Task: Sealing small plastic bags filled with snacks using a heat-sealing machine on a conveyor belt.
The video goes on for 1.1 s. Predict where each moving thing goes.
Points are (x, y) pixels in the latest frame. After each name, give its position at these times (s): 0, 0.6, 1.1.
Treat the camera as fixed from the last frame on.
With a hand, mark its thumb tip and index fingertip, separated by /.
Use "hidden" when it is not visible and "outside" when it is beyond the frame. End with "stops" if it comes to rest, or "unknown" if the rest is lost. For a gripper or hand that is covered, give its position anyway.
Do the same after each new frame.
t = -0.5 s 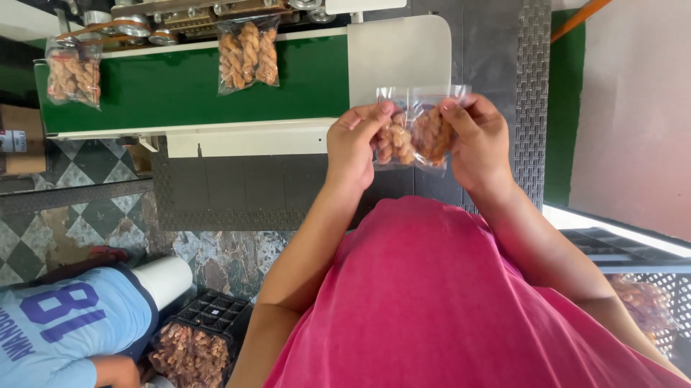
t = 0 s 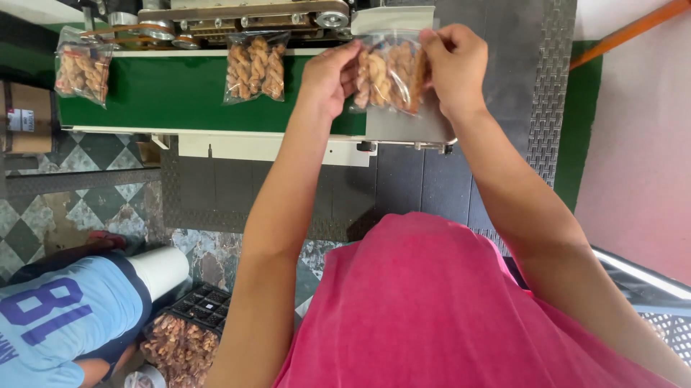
clear plastic bag of twisted snacks: (389, 73) (365, 64) (352, 67)
left hand: (362, 47)/(360, 52) (333, 36)/(328, 42) (305, 48)/(301, 43)
right hand: (425, 32)/(432, 52) (403, 18)/(414, 28) (400, 19)/(421, 33)

